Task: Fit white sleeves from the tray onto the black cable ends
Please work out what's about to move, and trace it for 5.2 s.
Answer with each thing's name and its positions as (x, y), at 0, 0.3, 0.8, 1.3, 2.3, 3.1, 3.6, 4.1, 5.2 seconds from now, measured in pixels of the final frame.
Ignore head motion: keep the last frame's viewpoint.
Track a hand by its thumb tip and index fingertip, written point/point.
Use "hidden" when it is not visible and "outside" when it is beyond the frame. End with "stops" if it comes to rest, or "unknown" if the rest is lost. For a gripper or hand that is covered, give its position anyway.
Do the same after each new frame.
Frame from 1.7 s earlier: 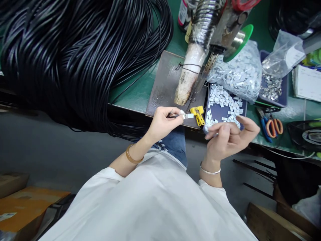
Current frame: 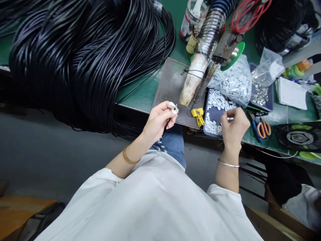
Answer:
black cable: (168, 122) (186, 118) (188, 120) (187, 119) (181, 123) (179, 121) (178, 116) (179, 114) (180, 117)
small white sleeve: (230, 118) (210, 119) (194, 117) (193, 118) (190, 120) (195, 117) (191, 115) (193, 111) (193, 115)
left hand: (181, 112)/(175, 110) (193, 120)/(191, 120) (198, 122)/(191, 127) (196, 123)/(190, 126) (193, 125)/(190, 126) (190, 121)/(188, 124) (191, 116)/(187, 119) (188, 113)/(187, 117) (188, 118)/(187, 119)
right hand: (226, 114)/(225, 116) (215, 117)/(217, 122) (195, 121)/(193, 121) (194, 122)/(193, 120) (193, 121)/(193, 125) (197, 125)/(196, 122) (192, 123)/(192, 122) (193, 118)/(191, 118) (193, 120)/(193, 120)

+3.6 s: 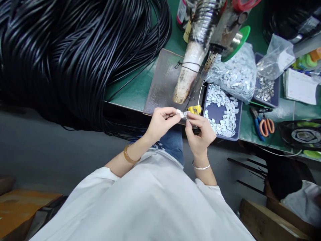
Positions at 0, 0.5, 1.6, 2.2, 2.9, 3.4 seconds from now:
right hand: (188, 123)/(186, 121) (188, 118)/(186, 118) (188, 119)/(188, 119) (197, 120)/(197, 122) (188, 117)/(189, 118) (188, 121)/(189, 124)

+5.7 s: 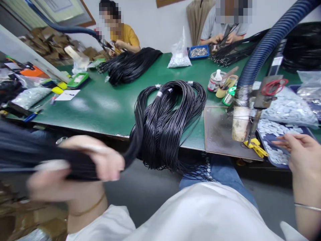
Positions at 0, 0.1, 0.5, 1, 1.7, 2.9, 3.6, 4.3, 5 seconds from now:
bundle of black cables: hidden (117, 121) (198, 146) (176, 150) (181, 153) (188, 154) stops
black cable: hidden hidden hidden hidden hidden hidden (237, 150) (245, 155) (246, 157)
small white sleeve: hidden hidden hidden hidden hidden hidden (296, 150) (253, 152) (251, 155)
right hand: (279, 130)/(286, 138) (278, 131)/(286, 137) (283, 135)/(288, 139) (286, 137)/(286, 140) outside (292, 144)/(286, 146) (292, 147)/(300, 151) (259, 155)/(256, 155) (255, 157)/(252, 157)

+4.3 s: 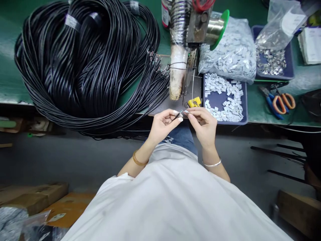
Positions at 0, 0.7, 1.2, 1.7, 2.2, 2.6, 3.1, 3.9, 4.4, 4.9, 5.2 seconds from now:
black cable: (176, 116) (175, 119) (176, 120) (176, 121) (177, 121) (176, 119) (173, 111) (173, 109) stops
small white sleeve: (185, 112) (183, 116) (183, 117) (182, 118) (182, 118) (187, 111) (187, 108) (183, 106) (186, 105) stops
left hand: (184, 118)/(180, 117) (185, 119)/(181, 122) (186, 120)/(180, 123) (184, 122)/(180, 125) (186, 122)/(180, 126) (183, 120)/(182, 124) (185, 111)/(183, 113) (185, 107)/(181, 112) (183, 107)/(181, 111) stops
right hand: (189, 115)/(187, 115) (185, 117)/(183, 118) (186, 121)/(182, 119) (186, 122)/(182, 122) (186, 123)/(182, 122) (193, 114)/(189, 115) (191, 116)/(190, 114) (188, 116)/(186, 119) (189, 115)/(189, 117) (189, 114)/(188, 116) (188, 111)/(185, 112)

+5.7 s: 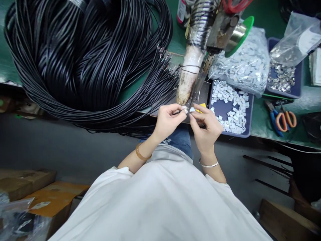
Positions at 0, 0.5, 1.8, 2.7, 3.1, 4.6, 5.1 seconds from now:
black cable: hidden hidden (169, 99) (181, 123) (182, 126) (178, 112) (177, 112)
small white sleeve: hidden hidden hidden (188, 120) (187, 121) (192, 112) (192, 112)
left hand: (187, 112)/(187, 115) (186, 115)/(187, 117) (171, 102)/(173, 103) (190, 127)/(186, 126) (190, 130)/(184, 136) (187, 113)/(187, 116) (186, 114)/(186, 117)
right hand: (192, 116)/(190, 116) (191, 118)/(191, 118) (231, 111)/(230, 114) (190, 123)/(188, 123) (189, 126)/(187, 127) (193, 121)/(192, 121) (192, 119)/(191, 121)

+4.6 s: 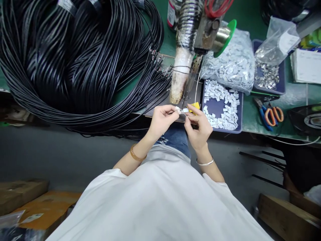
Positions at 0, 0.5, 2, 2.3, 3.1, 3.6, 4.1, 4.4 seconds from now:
black cable: (172, 112) (171, 112) (164, 123) hidden hidden hidden hidden hidden
black cable: hidden hidden hidden (163, 99) (174, 120) (176, 120) (176, 118) (174, 118)
small white sleeve: hidden hidden hidden hidden (213, 112) (183, 116) (190, 112) (186, 114)
left hand: (181, 112)/(181, 115) (180, 113)/(180, 116) (175, 122)/(175, 122) (164, 101)/(165, 101) (182, 121)/(179, 119) (187, 123)/(181, 128) (186, 119)/(182, 120) (185, 120)/(181, 120)
right hand: (187, 120)/(186, 120) (186, 118)/(185, 119) (242, 113)/(246, 105) (227, 107)/(229, 109) (214, 110)/(216, 114) (185, 119)/(184, 120) (195, 120)/(191, 118) (190, 122)/(189, 121)

